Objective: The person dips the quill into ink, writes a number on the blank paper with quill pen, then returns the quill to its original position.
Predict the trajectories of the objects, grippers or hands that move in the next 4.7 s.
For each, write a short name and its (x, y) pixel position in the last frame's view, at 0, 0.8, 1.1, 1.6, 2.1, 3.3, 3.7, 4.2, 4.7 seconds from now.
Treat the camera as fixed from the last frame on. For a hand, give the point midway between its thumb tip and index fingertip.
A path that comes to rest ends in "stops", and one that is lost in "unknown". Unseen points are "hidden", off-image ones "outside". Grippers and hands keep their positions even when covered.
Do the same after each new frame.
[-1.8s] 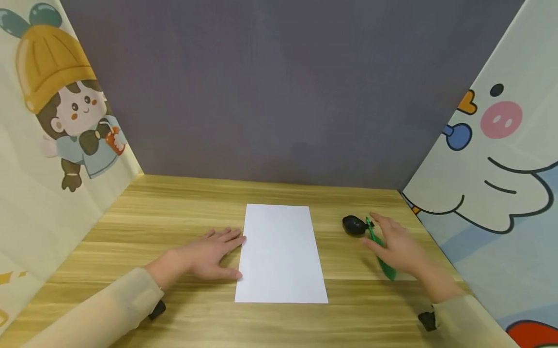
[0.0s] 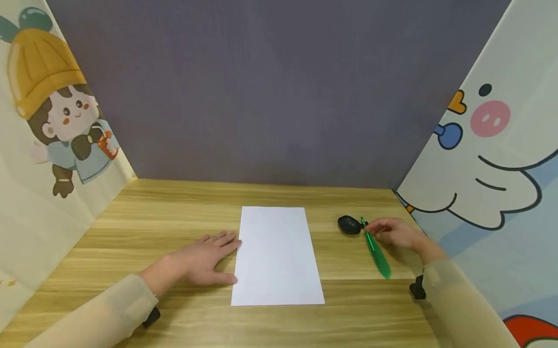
green feather quill pen: (376, 249) (376, 249) (377, 249) (377, 247) (374, 245) (394, 203) (394, 203) (389, 202) (382, 204)
right hand: (375, 234) (373, 237) (374, 236) (376, 235) (378, 236) (381, 214) (379, 211) (375, 210) (368, 212)

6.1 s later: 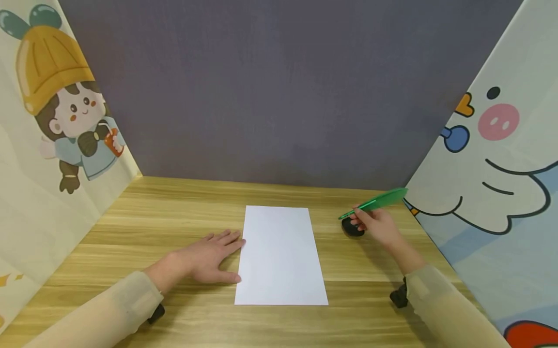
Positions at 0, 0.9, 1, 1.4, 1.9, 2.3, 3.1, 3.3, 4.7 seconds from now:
green feather quill pen: (374, 203) (334, 200) (331, 202) (320, 201) (309, 202) (305, 203) stops
right hand: (358, 209) (320, 209) (317, 208) (307, 208) (297, 209) stops

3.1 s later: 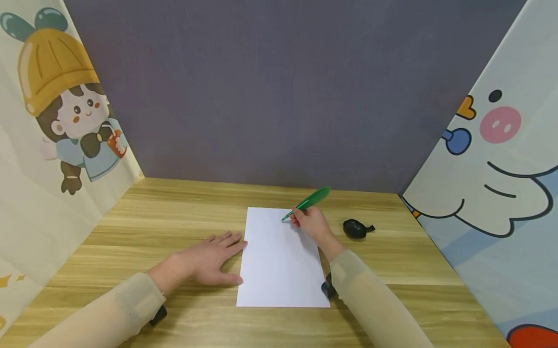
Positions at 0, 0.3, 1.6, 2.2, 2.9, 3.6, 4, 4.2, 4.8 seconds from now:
green feather quill pen: (307, 203) (307, 203) (305, 203) (304, 204) (302, 205) (300, 206) (298, 207) stops
right hand: (295, 211) (295, 210) (294, 211) (293, 212) (290, 214) (289, 215) (288, 216) (287, 217) (284, 221)

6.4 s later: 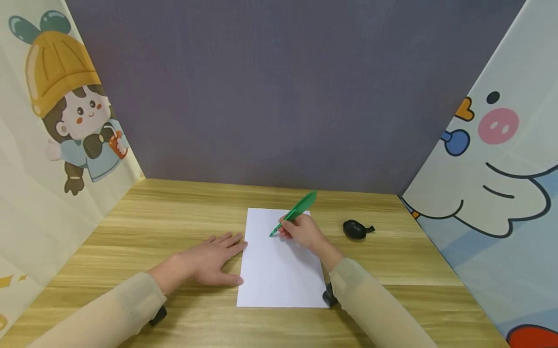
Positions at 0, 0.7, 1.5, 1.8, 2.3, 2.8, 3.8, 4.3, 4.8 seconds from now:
green feather quill pen: (294, 213) (292, 214) (291, 216) (291, 216) (292, 217) (291, 219) (292, 223) (294, 225) (295, 227)
right hand: (283, 224) (282, 226) (280, 228) (280, 229) (281, 230) (281, 231) (281, 237) (283, 239) (284, 241)

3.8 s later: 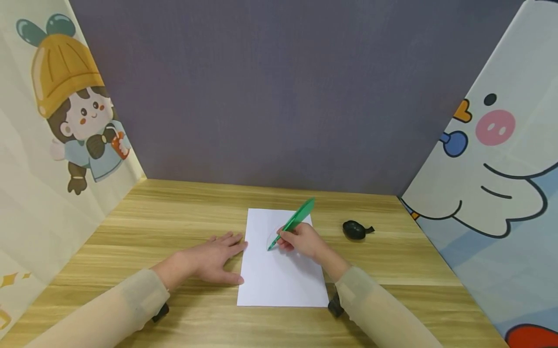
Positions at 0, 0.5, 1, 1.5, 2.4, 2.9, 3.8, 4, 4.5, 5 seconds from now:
green feather quill pen: (292, 223) (294, 225) (295, 227) (296, 228) (298, 231) (300, 233) (304, 234) stops
right hand: (281, 237) (283, 239) (284, 241) (286, 243) (288, 246) (290, 248) (295, 249) stops

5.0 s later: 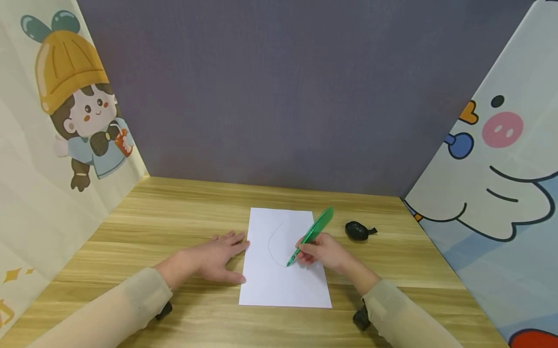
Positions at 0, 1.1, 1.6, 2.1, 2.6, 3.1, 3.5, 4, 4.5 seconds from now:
green feather quill pen: (310, 236) (314, 235) (316, 235) (318, 235) (319, 234) (322, 233) (324, 231) (326, 228) (326, 226)
right hand: (301, 250) (304, 251) (307, 250) (308, 250) (310, 250) (311, 248) (314, 246) (316, 242) (316, 239)

